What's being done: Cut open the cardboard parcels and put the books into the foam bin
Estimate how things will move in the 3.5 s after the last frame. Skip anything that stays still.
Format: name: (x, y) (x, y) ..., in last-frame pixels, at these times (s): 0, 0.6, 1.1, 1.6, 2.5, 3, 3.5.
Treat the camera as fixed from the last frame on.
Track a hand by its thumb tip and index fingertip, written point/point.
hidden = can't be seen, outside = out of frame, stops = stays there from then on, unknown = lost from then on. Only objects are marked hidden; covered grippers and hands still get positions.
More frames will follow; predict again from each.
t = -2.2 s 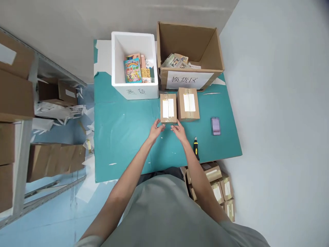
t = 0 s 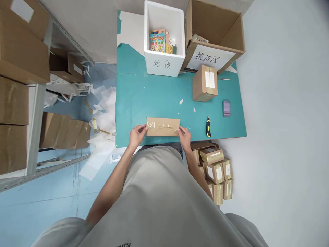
small oblong cardboard parcel with white labels: (163, 127) (161, 126) (162, 125) (172, 124) (156, 122) (149, 122) (164, 123)
left hand: (147, 128)/(147, 126) (149, 135)/(148, 129) (150, 130)/(147, 127) (171, 139)/(171, 131) (141, 133)/(141, 129) (137, 132)/(138, 129) (151, 132)/(150, 129)
right hand: (178, 129)/(177, 126) (173, 134)/(173, 131) (174, 131)/(176, 126) (184, 130)/(184, 128) (158, 141)/(159, 132) (149, 142)/(145, 132) (175, 135)/(176, 130)

